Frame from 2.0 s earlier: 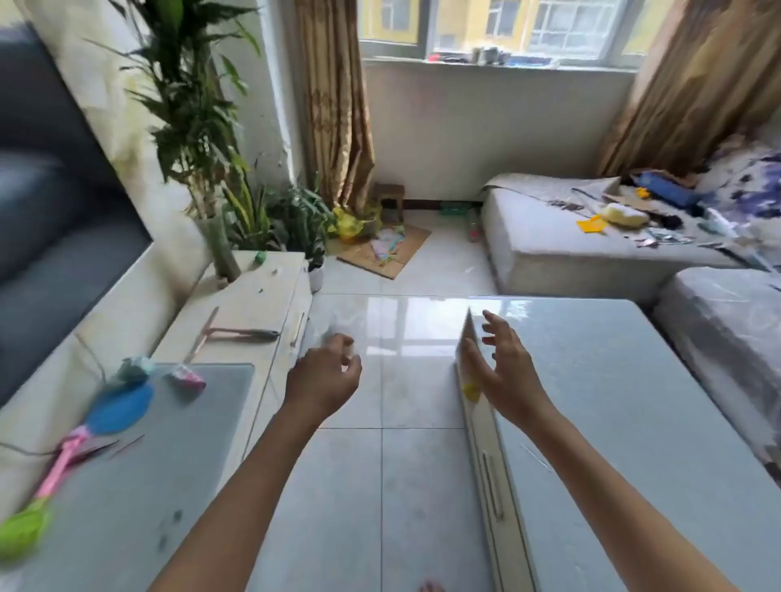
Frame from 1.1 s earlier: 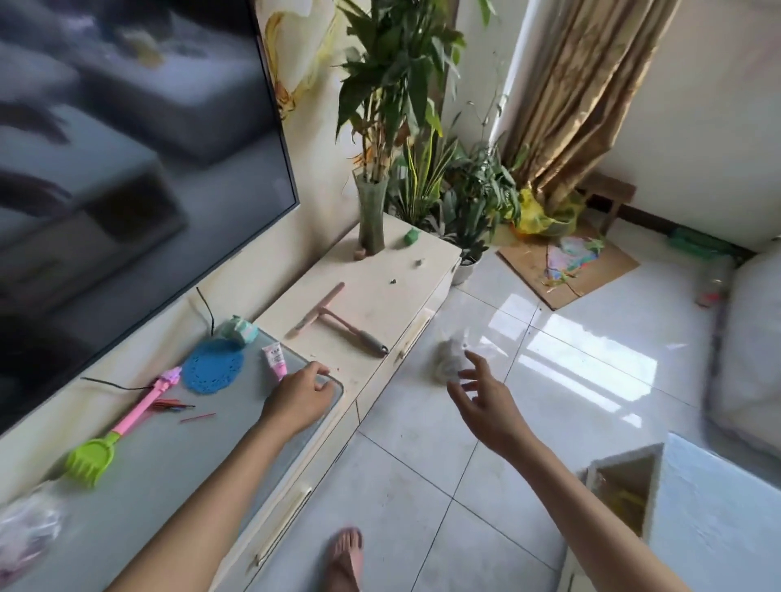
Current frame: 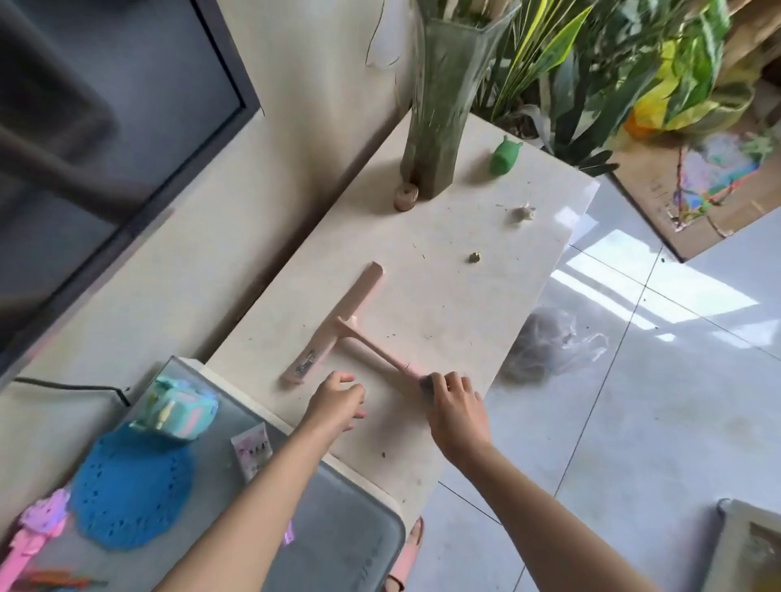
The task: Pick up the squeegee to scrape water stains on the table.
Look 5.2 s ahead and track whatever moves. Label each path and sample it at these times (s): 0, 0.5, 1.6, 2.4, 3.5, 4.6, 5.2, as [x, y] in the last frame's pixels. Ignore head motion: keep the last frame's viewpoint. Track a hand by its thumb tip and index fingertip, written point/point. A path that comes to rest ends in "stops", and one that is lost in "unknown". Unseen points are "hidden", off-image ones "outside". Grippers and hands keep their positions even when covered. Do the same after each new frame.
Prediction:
pink squeegee with grey grip: [362, 339] [374, 333] outside outside outside outside outside
left hand: [356, 390]/[358, 377] [390, 353]/[390, 363] outside outside outside outside outside
right hand: [443, 405]/[427, 378] [455, 406]/[450, 386] outside outside outside outside outside

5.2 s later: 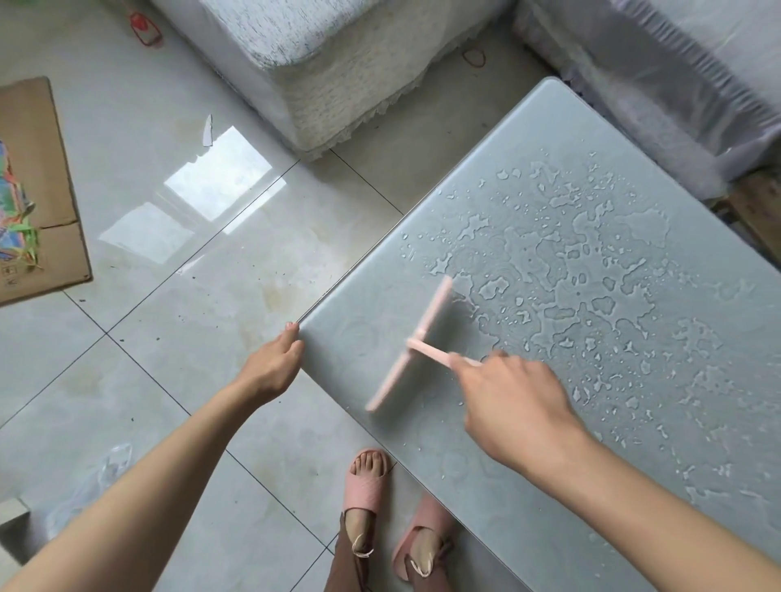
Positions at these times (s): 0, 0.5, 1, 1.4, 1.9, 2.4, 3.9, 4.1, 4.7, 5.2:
pink squeegee with grey grip: [428, 352] [476, 387] [413, 384] [427, 365] [426, 360] [391, 337] [509, 266] [445, 212] [444, 255] [484, 319]
left hand: [295, 339]/[297, 318] [302, 367]/[296, 323] [283, 380]/[297, 330] [283, 379]/[297, 329] [270, 366]/[293, 319] [276, 366]/[294, 319] [337, 336]/[342, 308] [348, 331]/[344, 306] [354, 323]/[343, 305] [329, 338]/[340, 303]
right hand: [468, 373]/[447, 346] [527, 415]/[495, 380] [455, 396]/[434, 375] [470, 387]/[447, 364] [454, 371]/[433, 365] [432, 351]/[417, 340] [550, 275]/[531, 263] [482, 218]/[467, 208] [483, 262]/[465, 251] [513, 324]/[496, 319]

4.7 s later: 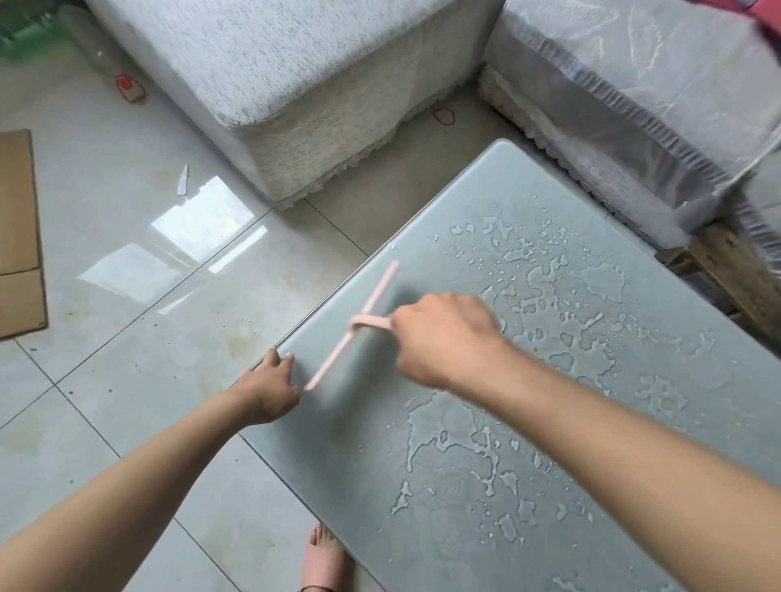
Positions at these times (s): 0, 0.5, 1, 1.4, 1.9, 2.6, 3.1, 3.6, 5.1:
pink squeegee with grey grip: [370, 321] [413, 389] [289, 442] [218, 446] [423, 487] [525, 511] [450, 526] [462, 547] [418, 397]
left hand: [293, 384]/[286, 363] [265, 402]/[282, 362] [200, 432]/[210, 393] [210, 433]/[223, 396] [236, 441]/[242, 412] [311, 476]/[317, 432] [329, 493]/[331, 464] [331, 478]/[326, 487] [320, 433]/[329, 406]
right hand: [408, 329]/[394, 315] [440, 397]/[427, 388] [323, 458]/[302, 439] [265, 456]/[236, 425] [481, 513]/[447, 471] [586, 540]/[553, 506] [507, 555]/[475, 520] [519, 580]/[487, 542] [471, 408]/[447, 393]

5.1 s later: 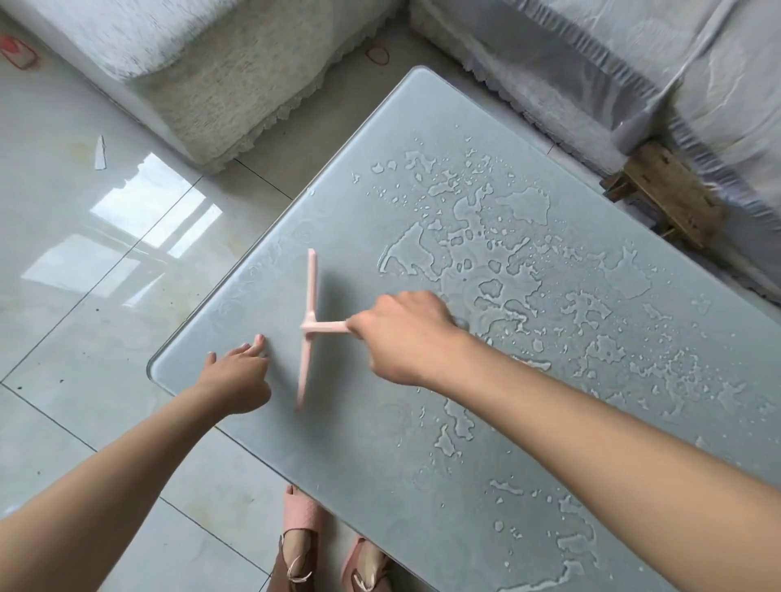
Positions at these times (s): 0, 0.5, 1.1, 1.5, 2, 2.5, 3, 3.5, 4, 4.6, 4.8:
pink squeegee with grey grip: [323, 326] [405, 309] [379, 318] [223, 329] [211, 322] [303, 361] [125, 368] [349, 347] [370, 387] [409, 371] [490, 380]
left hand: [254, 381]/[266, 356] [245, 382]/[267, 353] [242, 381]/[271, 352] [194, 366]/[213, 335] [152, 388]/[153, 349] [133, 397]/[149, 346] [140, 396]/[171, 377] [177, 371]/[180, 342] [256, 376]/[265, 346] [287, 380]/[293, 355] [303, 376]/[306, 353]
right hand: [374, 329]/[355, 321] [449, 310]/[434, 306] [417, 317]/[407, 312] [269, 324]/[247, 322] [244, 317]/[234, 314] [318, 357]/[315, 359] [179, 365]/[177, 358] [385, 354]/[387, 350] [418, 402]/[408, 385] [451, 384]/[439, 366] [529, 393]/[514, 379]

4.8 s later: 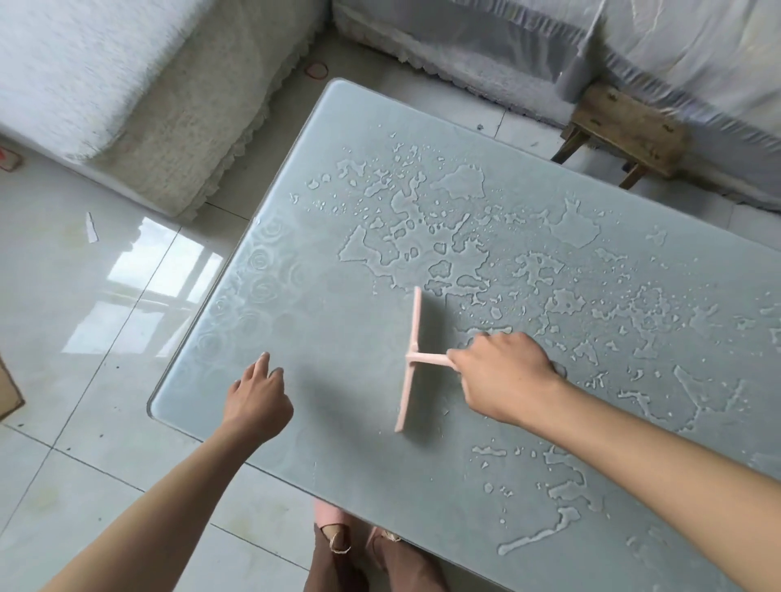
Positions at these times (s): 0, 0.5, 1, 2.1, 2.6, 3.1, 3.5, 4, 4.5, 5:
pink squeegee with grey grip: [426, 358] [435, 313] [339, 236] [265, 182] [284, 168] [363, 160] [289, 135] [316, 118] [350, 102] [398, 105]
left hand: [275, 388]/[279, 367] [284, 339]/[291, 319] [252, 262]/[265, 241] [244, 219]/[250, 216] [239, 225]/[251, 232] [244, 207]/[257, 197] [251, 199]/[264, 179] [268, 181]/[288, 152] [275, 175]/[298, 170] [278, 170]/[297, 171]
right hand: [460, 363]/[451, 352] [493, 337]/[469, 316] [376, 253]/[372, 244] [302, 183]/[296, 177] [318, 173]/[315, 171] [388, 160]/[389, 160] [327, 138]/[320, 138] [356, 113]/[342, 113] [390, 99]/[376, 103] [431, 94]/[417, 101]

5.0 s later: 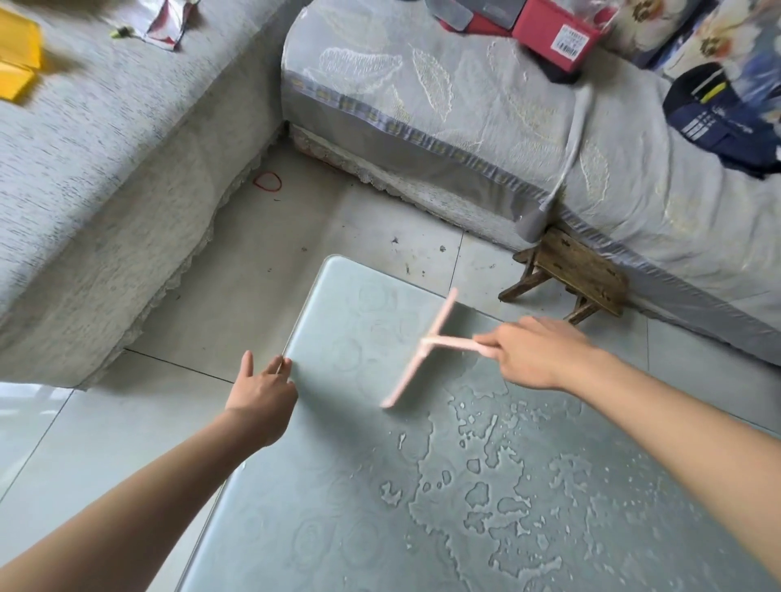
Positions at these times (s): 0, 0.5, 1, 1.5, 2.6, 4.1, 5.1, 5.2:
pink squeegee with grey grip: [444, 342] [370, 331] [318, 405] [286, 400] [383, 386] [391, 504] [336, 470] [391, 468]
left hand: [272, 394]/[289, 377] [271, 394]/[291, 373] [282, 386]/[305, 374] [258, 417]/[269, 417] [286, 400]/[257, 401] [292, 458]/[308, 411] [213, 502]/[231, 473] [215, 506]/[234, 476]
right hand: [494, 347]/[464, 335] [431, 344]/[402, 333] [378, 413]/[348, 393] [355, 411]/[326, 396] [432, 393]/[411, 374] [464, 542]/[424, 490] [415, 500]/[377, 462] [459, 500]/[425, 458]

